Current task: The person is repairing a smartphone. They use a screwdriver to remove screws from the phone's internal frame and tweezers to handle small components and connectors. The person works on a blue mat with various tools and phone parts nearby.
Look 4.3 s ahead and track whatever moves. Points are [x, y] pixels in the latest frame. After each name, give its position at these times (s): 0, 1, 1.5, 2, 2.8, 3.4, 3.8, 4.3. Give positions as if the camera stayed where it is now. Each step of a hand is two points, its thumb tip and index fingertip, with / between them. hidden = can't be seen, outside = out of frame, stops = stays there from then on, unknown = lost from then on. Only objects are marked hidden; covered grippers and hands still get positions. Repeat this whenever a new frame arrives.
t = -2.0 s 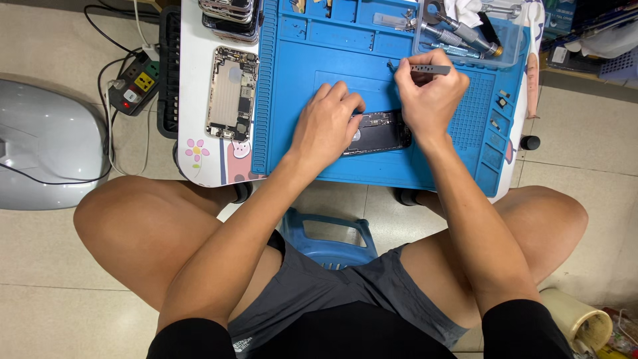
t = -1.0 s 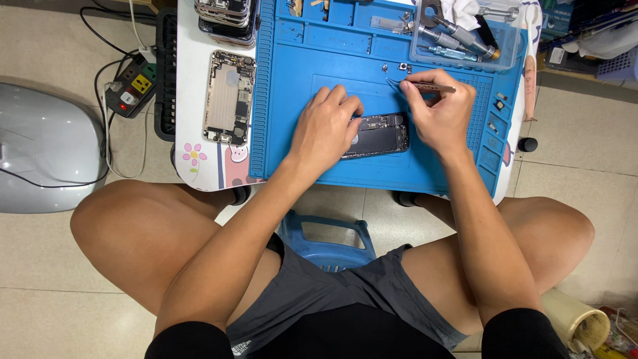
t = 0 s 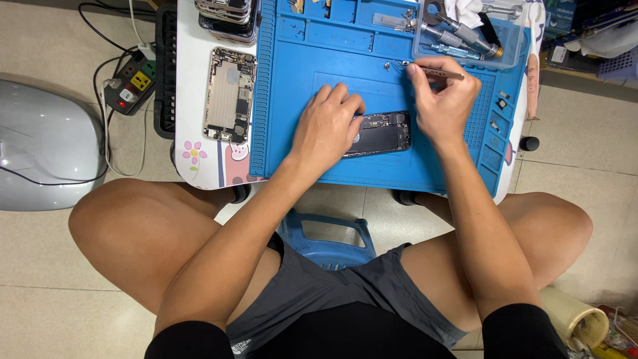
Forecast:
curved metal tweezers: [435, 72] [428, 68] [416, 71] [417, 71] [413, 93] [414, 95] [416, 91] [420, 82]
right hand: [413, 64]/[413, 63] [407, 61]/[408, 62] [399, 64]/[400, 66] [400, 64]/[401, 66] [398, 89]/[398, 88] [398, 90]/[398, 91] [400, 86]/[400, 86] [403, 75]/[404, 76]

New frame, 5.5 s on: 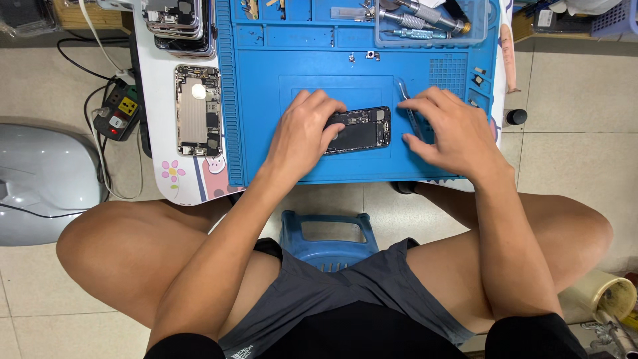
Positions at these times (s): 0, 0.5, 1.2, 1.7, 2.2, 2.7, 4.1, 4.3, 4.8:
black opened smartphone housing: [349, 131] [352, 133] [353, 128] [351, 136] [350, 149] stops
curved metal tweezers: [410, 110] [397, 104] stops
left hand: [339, 126]/[343, 112] [342, 123]/[344, 111] [316, 135]/[311, 112] [333, 107]/[337, 79] [334, 113]/[341, 86] [344, 131]/[346, 89] [342, 129]/[346, 90] stops
right hand: [404, 135]/[402, 108] [371, 127]/[372, 110] [368, 124]/[368, 109] [358, 147]/[354, 125] [361, 160]/[357, 132] [368, 166]/[361, 131] [365, 166]/[354, 129] stops

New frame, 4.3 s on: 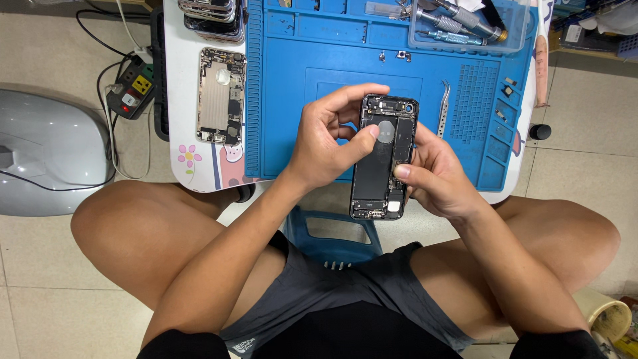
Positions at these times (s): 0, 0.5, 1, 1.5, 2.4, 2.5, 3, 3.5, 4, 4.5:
black opened smartphone housing: [384, 158] [383, 155] [383, 156] [382, 151] [378, 146] [378, 146] [375, 136] stops
silver precision screwdriver: [468, 19] [468, 19] [468, 19] [468, 19] [468, 19] [468, 19] [468, 19] [470, 17] [470, 51] [432, 83]
left hand: [378, 130]/[386, 90] [379, 126]/[386, 88] [379, 125]/[385, 87] [380, 120]/[385, 85] [376, 120]/[385, 87] [375, 119]/[383, 86] [371, 112]/[373, 87] [377, 101]/[366, 83] [369, 107]/[361, 85] [383, 184]/[377, 122]
right hand: [395, 171]/[385, 130] [393, 172]/[384, 129] [396, 174]/[385, 134] [401, 167]/[386, 131] [381, 162]/[380, 123] [380, 162]/[379, 124] [490, 67]/[482, 60] [478, 23]/[485, 15] [468, 42]/[463, 50] [418, 88]/[428, 82]

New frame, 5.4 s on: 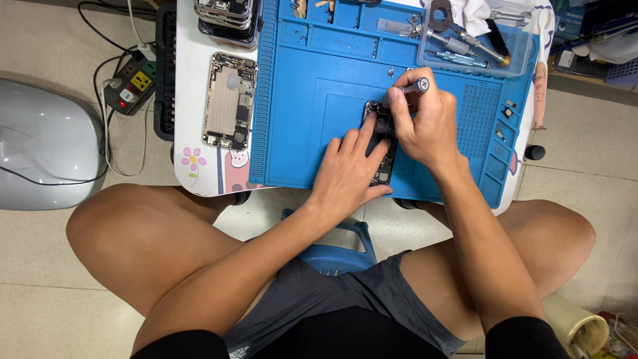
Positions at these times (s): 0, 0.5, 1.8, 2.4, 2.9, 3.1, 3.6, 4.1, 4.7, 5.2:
silver precision screwdriver: [410, 89] [405, 88] [392, 92] hidden hidden hidden hidden [395, 98] [395, 97] [400, 74]
right hand: [395, 87]/[400, 88] [390, 88]/[395, 87] [374, 82]/[397, 89] [383, 82]/[397, 83] [395, 97]/[389, 81] [387, 82]/[390, 81] [383, 88]/[391, 75] [383, 99]/[391, 81] [377, 92]/[395, 84] [367, 90]/[396, 98]

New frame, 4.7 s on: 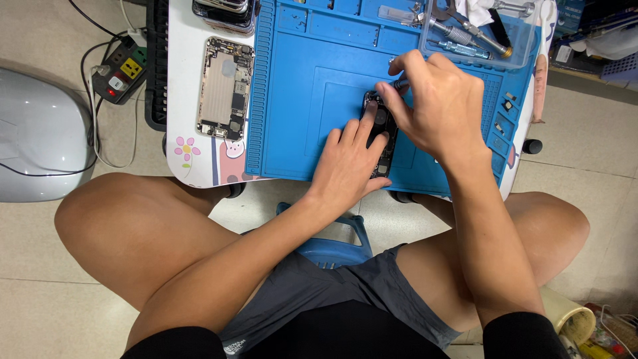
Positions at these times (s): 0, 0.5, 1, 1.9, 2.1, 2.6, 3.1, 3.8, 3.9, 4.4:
silver precision screwdriver: [401, 85] [408, 62] [391, 85] [389, 84] [392, 82] [388, 84] hidden hidden hidden [399, 86]
right hand: [380, 81]/[399, 73] [370, 78]/[398, 88] [385, 91]/[381, 78] [390, 88]/[379, 75] [364, 91]/[389, 63] [385, 86]/[383, 67] [376, 74]/[394, 68] [393, 77]/[386, 64] [399, 84]/[389, 65] [386, 90]/[391, 72]

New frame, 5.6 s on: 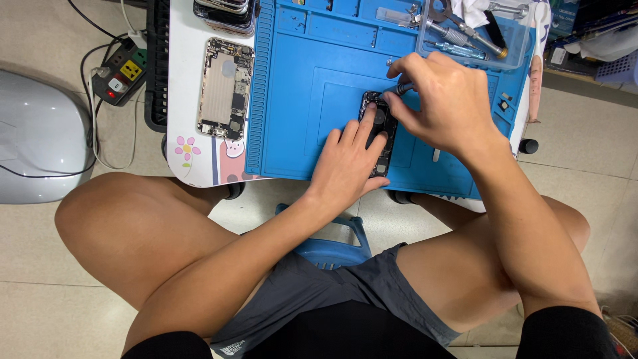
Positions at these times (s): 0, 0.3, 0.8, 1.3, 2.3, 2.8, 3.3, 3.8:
silver precision screwdriver: [402, 89] [403, 88] [402, 88] [395, 83] [389, 92] stops
right hand: [392, 92]/[395, 74] [391, 91]/[396, 75] [391, 92]/[394, 74] [387, 77]/[399, 82] [395, 75]/[395, 69] [395, 75]/[395, 69] [401, 77]/[387, 65] [402, 89]/[393, 70]

